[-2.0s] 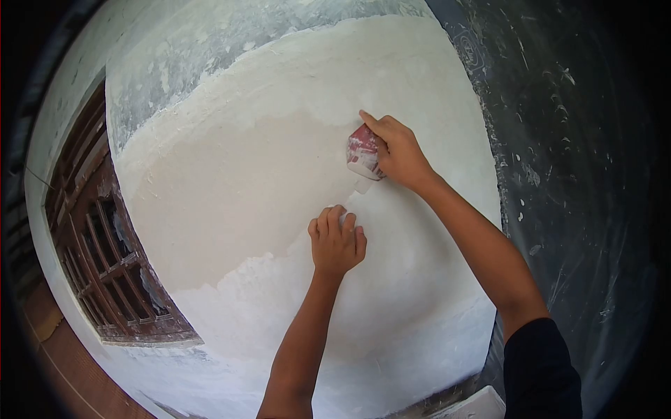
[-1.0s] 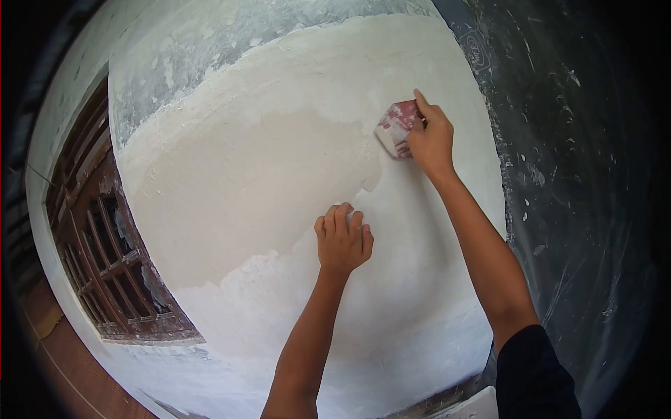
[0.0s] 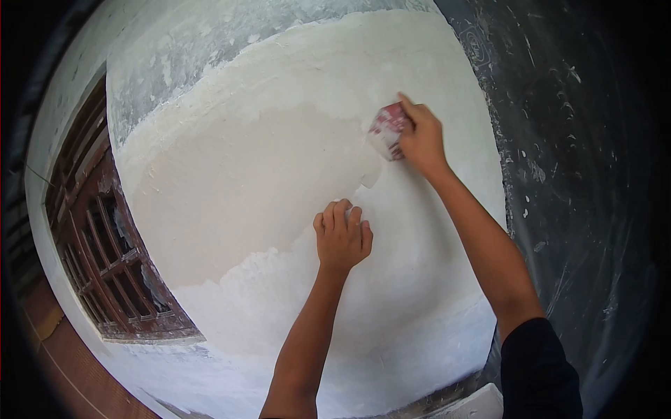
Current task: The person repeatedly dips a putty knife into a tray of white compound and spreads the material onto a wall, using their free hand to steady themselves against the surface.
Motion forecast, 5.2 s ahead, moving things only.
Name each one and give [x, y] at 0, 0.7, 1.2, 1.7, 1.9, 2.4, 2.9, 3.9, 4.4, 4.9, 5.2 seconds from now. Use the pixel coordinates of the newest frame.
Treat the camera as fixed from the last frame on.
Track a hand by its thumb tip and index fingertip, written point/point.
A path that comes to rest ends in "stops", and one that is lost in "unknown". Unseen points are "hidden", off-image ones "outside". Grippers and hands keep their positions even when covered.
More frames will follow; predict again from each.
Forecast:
red plastic putty knife: [390, 131] [412, 149] [372, 165] [402, 133] [386, 137] [390, 136] [412, 150] [372, 151] [390, 137] [405, 125] [411, 143]
right hand: [408, 125]/[398, 97] [421, 150]/[425, 121] [404, 149]/[395, 120] [419, 136]/[422, 107] [404, 133]/[398, 106] [409, 137]/[406, 107] [423, 149]/[419, 119] [401, 137]/[394, 111] [407, 132]/[401, 104] [414, 124]/[410, 97] [423, 139]/[426, 115]

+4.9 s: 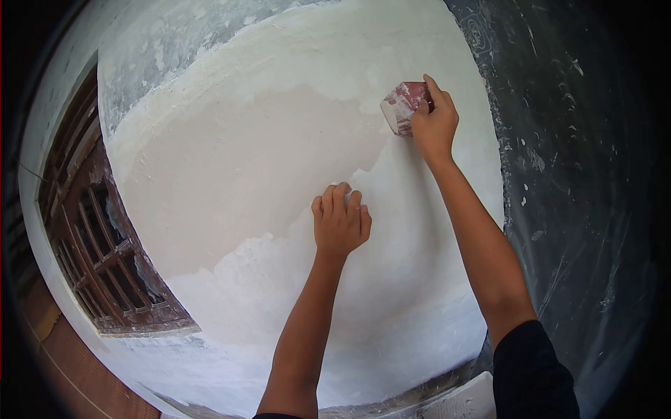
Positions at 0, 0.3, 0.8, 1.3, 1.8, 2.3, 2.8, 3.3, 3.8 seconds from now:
red plastic putty knife: [405, 108] [411, 126] [446, 230] [460, 336] [474, 390] [475, 395] [472, 392] [474, 393] [475, 399]
left hand: [361, 208]/[356, 193] [363, 209]/[362, 196] [418, 280]/[422, 270] [433, 371]/[436, 366] [428, 415]/[429, 400] outside/[427, 412] outside/[422, 417] stops
right hand: [414, 107]/[410, 80] [423, 122]/[427, 99] [463, 223]/[461, 206] [472, 332]/[471, 321] [480, 388]/[480, 380] [481, 394]/[481, 386] [480, 387]/[479, 382] [482, 388]/[481, 384] [480, 399]/[486, 398]

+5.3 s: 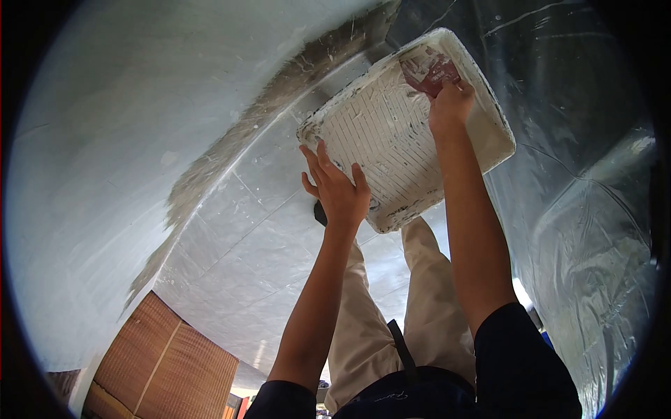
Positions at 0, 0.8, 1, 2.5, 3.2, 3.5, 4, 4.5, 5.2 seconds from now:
red plastic putty knife: [428, 70] [437, 14] outside hidden hidden hidden hidden hidden hidden
left hand: [354, 167]/[319, 141] [337, 150]/[299, 115] [318, 87]/[261, 21] unknown
right hand: [443, 77]/[452, 76] [470, 31]/[465, 21] outside unknown

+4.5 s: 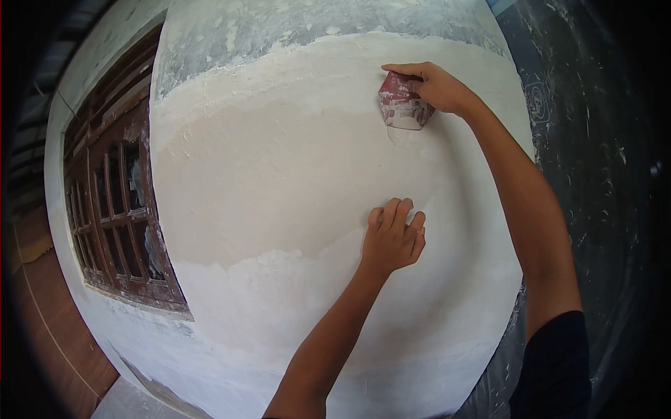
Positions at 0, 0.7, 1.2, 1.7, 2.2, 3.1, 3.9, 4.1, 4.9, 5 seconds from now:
red plastic putty knife: [405, 101] [398, 108] [425, 105] [434, 116] [407, 123] [436, 118] [441, 118] [411, 125] [413, 109] [406, 120]
left hand: [417, 229]/[418, 215] [417, 229]/[418, 214] [416, 229]/[418, 212] [416, 230]/[418, 212] [417, 230]/[418, 212] [416, 229]/[417, 212] [416, 229]/[418, 211] [416, 229]/[418, 211] [412, 222]/[409, 203] [412, 222]/[410, 204]
right hand: [415, 86]/[384, 70] [414, 87]/[390, 63] [438, 104]/[436, 73] [445, 112]/[445, 86] [432, 114]/[428, 83] [448, 116]/[446, 87] [449, 119]/[453, 91] [441, 123]/[440, 96] [435, 112]/[430, 81] [432, 113]/[425, 82]

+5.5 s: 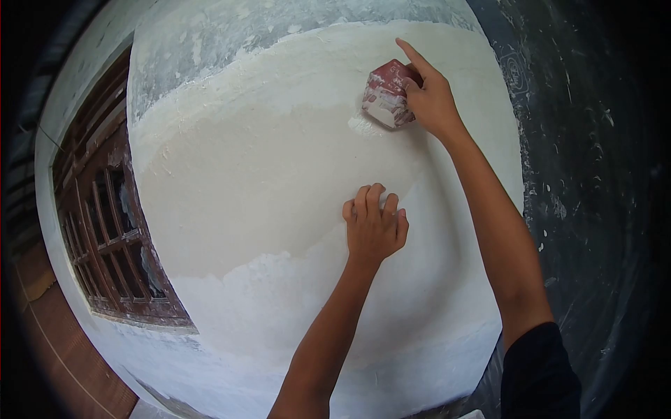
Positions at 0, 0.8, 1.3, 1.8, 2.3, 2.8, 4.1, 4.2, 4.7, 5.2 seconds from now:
red plastic putty knife: [390, 95] [367, 90] [354, 77] [362, 83] [357, 88] [345, 72] [380, 107] [407, 88] [377, 107] [381, 120]
right hand: [413, 82]/[399, 52] [366, 66]/[336, 68] [364, 63]/[330, 59] [363, 61]/[333, 59] [359, 67]/[328, 65] [361, 58]/[323, 47] [406, 86]/[398, 62] [417, 82]/[411, 59] [405, 91]/[401, 65] [410, 106]/[402, 80]

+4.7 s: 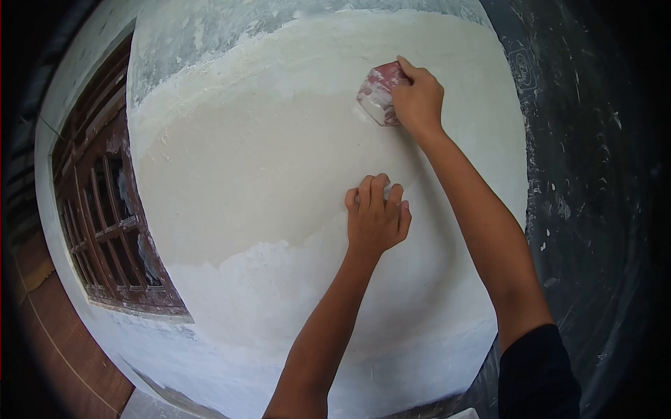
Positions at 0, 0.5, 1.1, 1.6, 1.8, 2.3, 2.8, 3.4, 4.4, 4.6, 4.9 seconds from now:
red plastic putty knife: [383, 94] [386, 108] [390, 106] [395, 95] [429, 89] [390, 104] [414, 86] [454, 149] [476, 382] [459, 411] outside
right hand: [411, 80]/[409, 53] [416, 95]/[409, 68] [418, 92]/[411, 68] [421, 93]/[417, 66] [437, 84]/[438, 61] [420, 92]/[416, 66] [435, 81]/[432, 56] [476, 143]/[471, 127] [485, 379]/[487, 372] [468, 409]/[468, 404] outside

